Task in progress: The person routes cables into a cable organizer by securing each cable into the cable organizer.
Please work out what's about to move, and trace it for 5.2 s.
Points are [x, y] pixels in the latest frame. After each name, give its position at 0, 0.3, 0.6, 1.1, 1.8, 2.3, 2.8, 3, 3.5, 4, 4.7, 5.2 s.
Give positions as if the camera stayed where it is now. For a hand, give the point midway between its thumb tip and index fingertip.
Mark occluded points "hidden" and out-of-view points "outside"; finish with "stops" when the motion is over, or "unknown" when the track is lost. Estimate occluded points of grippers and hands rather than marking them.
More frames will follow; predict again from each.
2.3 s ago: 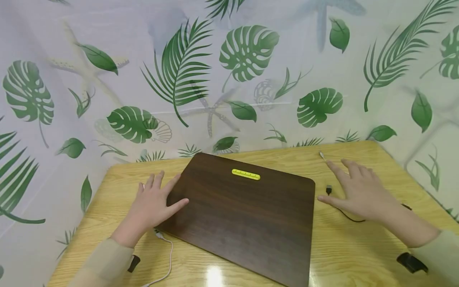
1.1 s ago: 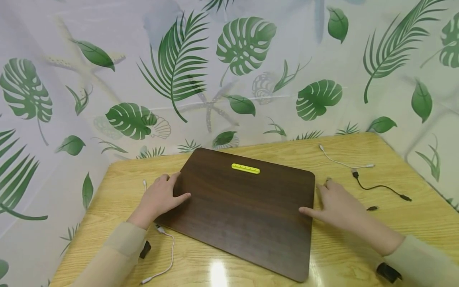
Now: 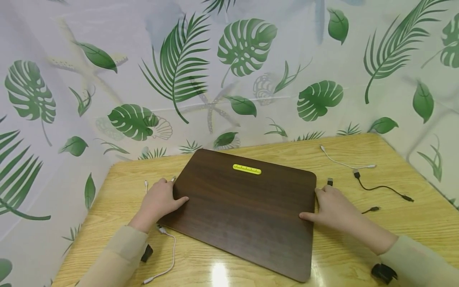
dark wooden board with yellow cable organizer: [244, 209] [245, 207] [245, 207] [247, 203] [250, 197] [250, 195] stops
left hand: [191, 189] [191, 190] [191, 192] [192, 194] [194, 202] [192, 200] [191, 199] [191, 200] stops
right hand: [309, 198] [309, 198] [309, 195] [310, 186] [310, 178] [312, 175] [312, 170] [311, 168] [309, 165] stops

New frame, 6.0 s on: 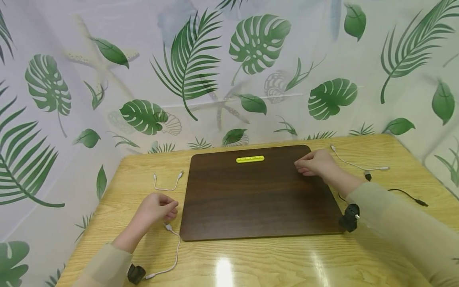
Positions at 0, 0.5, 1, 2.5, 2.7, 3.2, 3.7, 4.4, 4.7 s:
left hand: [190, 201] [182, 206] [175, 214] [170, 238] [169, 242] [172, 251] [175, 258] [175, 264] [176, 264]
right hand: [298, 162] [274, 169] [255, 176] [213, 206] [210, 209] [202, 215] [194, 218] [190, 225] [192, 223]

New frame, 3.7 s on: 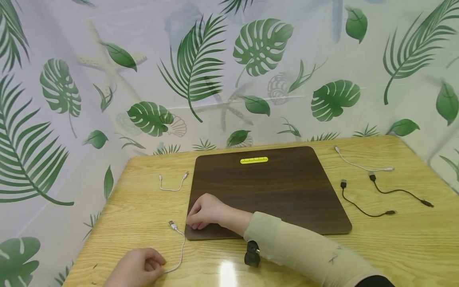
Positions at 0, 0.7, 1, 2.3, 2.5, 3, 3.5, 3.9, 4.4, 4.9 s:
white USB cable: [182, 250] [183, 249] [184, 249] [182, 246] [183, 244] [187, 240] [195, 230] [201, 222] [209, 213] [216, 206]
left hand: [180, 257] [180, 263] [181, 263] [184, 261] [183, 261] [186, 257] [193, 246] [198, 236] [206, 227] [213, 220]
right hand: [199, 217] [194, 224] [196, 223] [194, 219] [195, 218] [201, 214] [211, 205] [218, 198] [226, 191] [233, 185]

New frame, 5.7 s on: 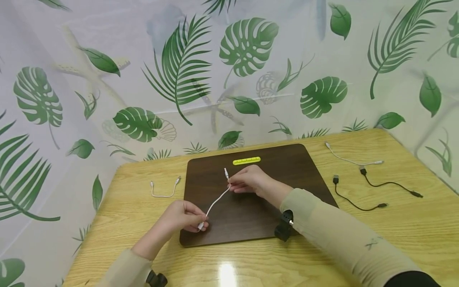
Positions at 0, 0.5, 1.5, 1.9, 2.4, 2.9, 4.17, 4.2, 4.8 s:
white USB cable: [217, 200] [223, 194] [226, 184] [227, 181] stops
left hand: [217, 212] [222, 205] [227, 194] [228, 191] [228, 190] [230, 189] stops
right hand: [235, 179] [241, 174] [245, 164] [245, 162] stops

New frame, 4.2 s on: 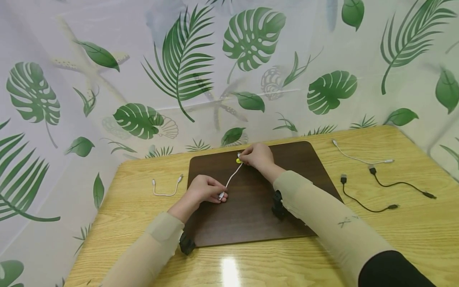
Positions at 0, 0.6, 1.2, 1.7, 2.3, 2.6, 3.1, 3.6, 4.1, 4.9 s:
left hand: [235, 187] [234, 186] [233, 186] [232, 186] [229, 185] [225, 183] [222, 184] [217, 185] [212, 185] [198, 184]
right hand: [247, 157] [248, 158] [248, 158] [248, 158] [248, 158] [249, 158] [249, 158] [248, 157] [242, 159] [228, 164]

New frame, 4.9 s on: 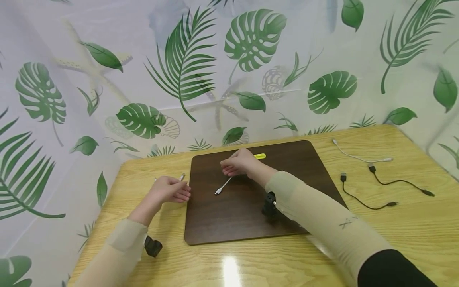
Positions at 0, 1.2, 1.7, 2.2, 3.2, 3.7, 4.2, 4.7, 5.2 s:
short white USB cable: [181, 178] [181, 178] [181, 178] [181, 178] [159, 190] [168, 196] [171, 198] [172, 196] [175, 199]
left hand: [200, 183] [180, 182] [173, 184] [170, 186] [172, 191] [179, 198] [178, 201] [178, 203] [183, 202]
right hand: [229, 163] [209, 174] [202, 179] [195, 182] [194, 186] [193, 186] [195, 185] [195, 185] [199, 185]

